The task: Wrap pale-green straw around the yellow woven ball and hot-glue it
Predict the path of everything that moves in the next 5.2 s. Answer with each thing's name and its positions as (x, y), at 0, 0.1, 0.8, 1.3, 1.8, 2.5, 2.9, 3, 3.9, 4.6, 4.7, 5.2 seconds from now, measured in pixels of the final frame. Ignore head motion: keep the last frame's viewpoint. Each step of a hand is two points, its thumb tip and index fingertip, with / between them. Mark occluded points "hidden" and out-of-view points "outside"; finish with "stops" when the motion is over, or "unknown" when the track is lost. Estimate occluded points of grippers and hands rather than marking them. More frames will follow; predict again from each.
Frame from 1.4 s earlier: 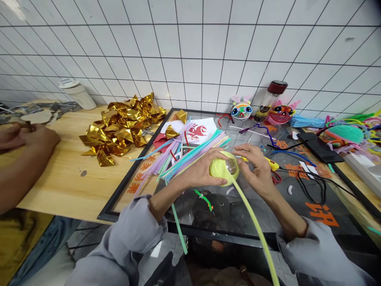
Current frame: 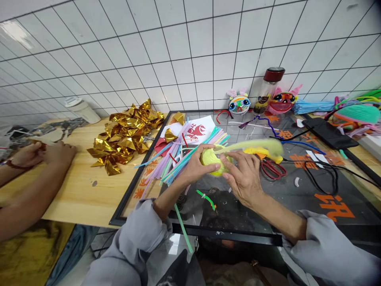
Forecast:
long pale-green straw: (250, 145) (246, 129) (286, 184) (281, 193) (282, 182) (279, 176) (278, 174) (275, 179) (261, 181) (264, 183) (265, 187) (265, 193)
right hand: (225, 172)/(219, 158) (224, 172)/(218, 159) (226, 162)/(226, 160) (224, 163)/(224, 163) (224, 162)/(224, 162) (224, 163)/(225, 162) (225, 163)/(224, 162) (225, 163)/(224, 164) (225, 167)/(221, 165) stops

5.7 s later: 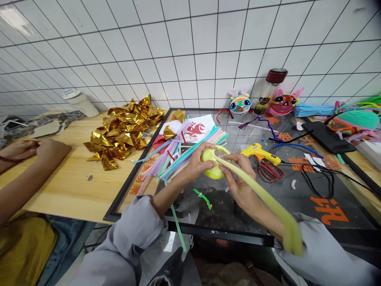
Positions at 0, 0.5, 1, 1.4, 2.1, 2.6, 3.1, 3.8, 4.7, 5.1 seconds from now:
long pale-green straw: (263, 195) (255, 183) (276, 178) (292, 142) (286, 156) (286, 168) (281, 159) (253, 139) (285, 162) (268, 142)
left hand: (216, 165)/(214, 151) (217, 164)/(214, 151) (221, 166)/(218, 152) (220, 168)/(220, 153) (219, 168)/(222, 153) (217, 167)/(223, 153) (220, 165)/(222, 153) (220, 168)/(221, 154) (220, 173)/(223, 153) (222, 172)/(223, 150)
right hand: (223, 167)/(218, 165) (223, 171)/(216, 167) (220, 168)/(219, 155) (236, 155)/(233, 157) (226, 167)/(225, 170) (223, 168)/(221, 171) (225, 168)/(226, 169) (228, 162)/(235, 167) (227, 176)/(225, 151) (227, 167)/(229, 164)

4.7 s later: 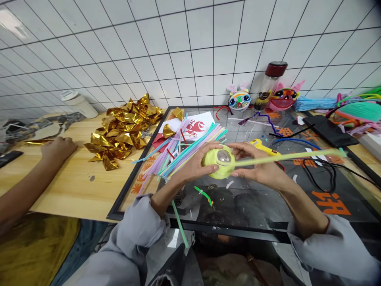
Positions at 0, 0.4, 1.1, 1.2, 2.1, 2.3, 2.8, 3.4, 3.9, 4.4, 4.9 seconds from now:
long pale-green straw: (286, 156) (268, 136) (297, 166) (284, 155) (278, 137) (280, 143) (277, 142) (265, 120) (290, 148) (287, 152) (282, 141)
left hand: (220, 169)/(223, 149) (222, 168)/(222, 147) (224, 176)/(228, 154) (225, 173)/(226, 152) (225, 170)/(224, 150) (225, 171)/(225, 151) (225, 171)/(225, 151) (223, 167)/(220, 148) (224, 174)/(225, 153) (225, 175)/(226, 153) (230, 175)/(227, 150)
right hand: (227, 173)/(225, 147) (227, 163)/(229, 161) (228, 164)/(226, 159) (229, 162)/(227, 159) (231, 161)/(223, 159) (229, 164)/(220, 159) (228, 164)/(220, 162) (249, 145)/(250, 153) (241, 155)/(240, 158) (240, 161)/(237, 163) (231, 166)/(232, 158)

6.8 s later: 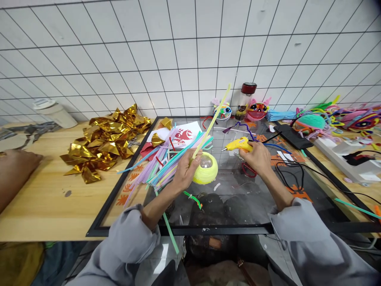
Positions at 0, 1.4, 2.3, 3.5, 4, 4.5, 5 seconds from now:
long pale-green straw: (214, 119) (213, 116) (217, 116) (218, 117) (220, 116) stops
yellow hot glue gun: (239, 145) (229, 145) (228, 146) (227, 147) stops
left hand: (199, 156)/(203, 155) (198, 157)/(207, 158) stops
right hand: (241, 150)/(246, 146) (228, 154)/(236, 149) (230, 155)/(235, 151) (231, 155)/(236, 151) stops

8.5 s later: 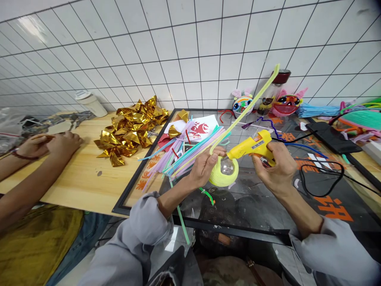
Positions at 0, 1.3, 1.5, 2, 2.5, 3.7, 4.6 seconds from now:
long pale-green straw: (247, 110) (256, 118) (287, 145) (288, 149) (292, 132) (277, 136) (279, 139)
yellow hot glue gun: (254, 145) (259, 145) (257, 150) (268, 152) stops
left hand: (216, 155)/(226, 157) (219, 158)/(227, 155) (226, 167)/(227, 155) (234, 186)/(233, 156) (233, 187)/(234, 157) (232, 186)/(228, 160) (232, 185)/(228, 160)
right hand: (252, 154)/(259, 150) (258, 150)/(265, 150) (259, 153)/(265, 153) (238, 174)/(235, 148) (241, 164)/(246, 168) (242, 169)/(244, 173) (240, 172)/(241, 175)

